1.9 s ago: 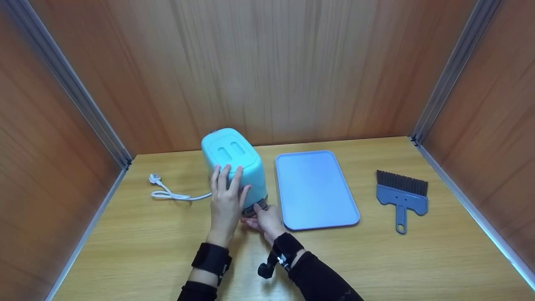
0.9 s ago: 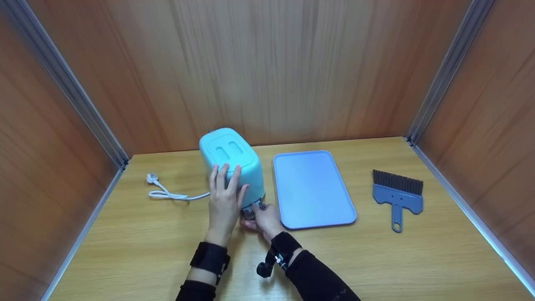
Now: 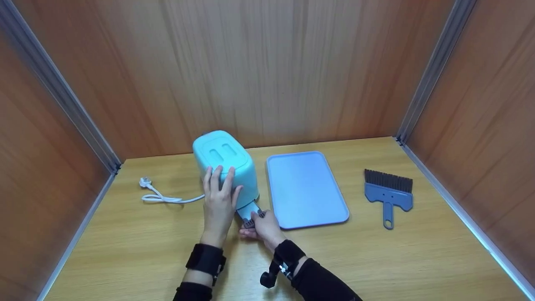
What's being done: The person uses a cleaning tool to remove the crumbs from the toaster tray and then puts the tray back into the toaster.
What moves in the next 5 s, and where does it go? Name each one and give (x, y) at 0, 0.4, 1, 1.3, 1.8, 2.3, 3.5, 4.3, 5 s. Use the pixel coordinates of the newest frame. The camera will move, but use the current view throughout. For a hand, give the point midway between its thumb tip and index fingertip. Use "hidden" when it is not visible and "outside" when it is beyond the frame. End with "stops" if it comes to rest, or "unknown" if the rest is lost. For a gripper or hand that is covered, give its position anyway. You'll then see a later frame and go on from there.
metal crumb tray: (250, 214) (250, 215) (251, 217) (252, 218) (253, 219) (254, 221) (260, 228) (269, 234) (278, 223)
right hand: (249, 214) (250, 216) (253, 220) (254, 221) (255, 224) (258, 229) (268, 239) (278, 246) (287, 236)

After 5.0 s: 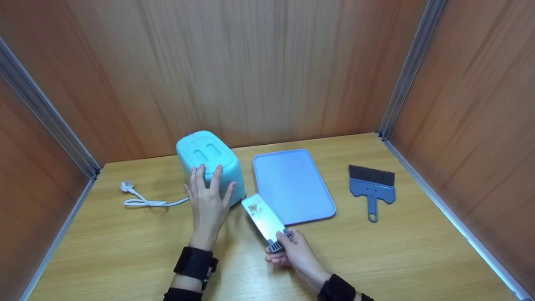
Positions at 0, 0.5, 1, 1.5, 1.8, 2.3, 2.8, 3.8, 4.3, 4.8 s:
metal crumb tray: (266, 222) (275, 207) (278, 198) (278, 193) (275, 192) (271, 189) (273, 191) stops
left hand: (225, 176) (240, 181) (253, 194) (265, 200) (270, 200) (269, 197) (270, 200) (264, 198) stops
right hand: (274, 234) (283, 219) (285, 212) (282, 209) (278, 208) (275, 205) (273, 207) (324, 202) (369, 200) (376, 209)

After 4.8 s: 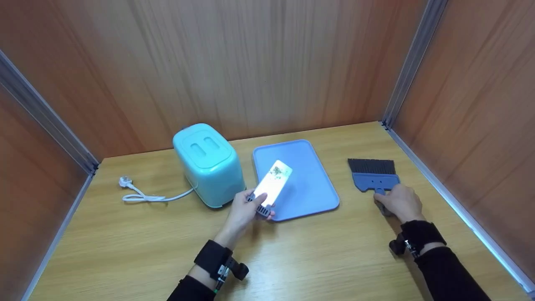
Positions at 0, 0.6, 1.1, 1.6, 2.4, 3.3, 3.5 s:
metal crumb tray: (271, 187) (272, 189) (273, 190) (278, 190) (267, 201) (277, 190) (276, 190)
blue hand brush: (375, 181) (382, 180) (378, 175) (335, 168) (299, 178) (320, 158) (317, 156)
right hand: (379, 201) (389, 190) (391, 189) (351, 181) (315, 186) (335, 172) (332, 171)

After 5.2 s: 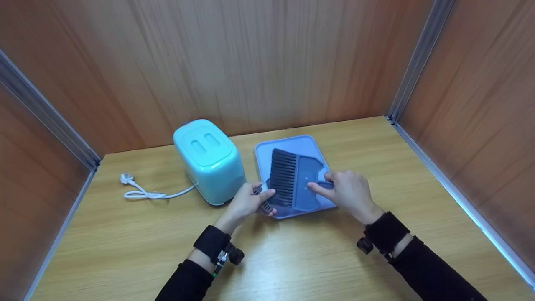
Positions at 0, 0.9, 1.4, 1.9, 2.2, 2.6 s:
metal crumb tray: (267, 197) (277, 187) (272, 190) (279, 188) stops
blue hand brush: (300, 181) (323, 160) (307, 176) (324, 169) (329, 162) (326, 155)
right hand: (319, 187) (339, 175) (326, 186) (340, 180) (344, 175) (341, 169)

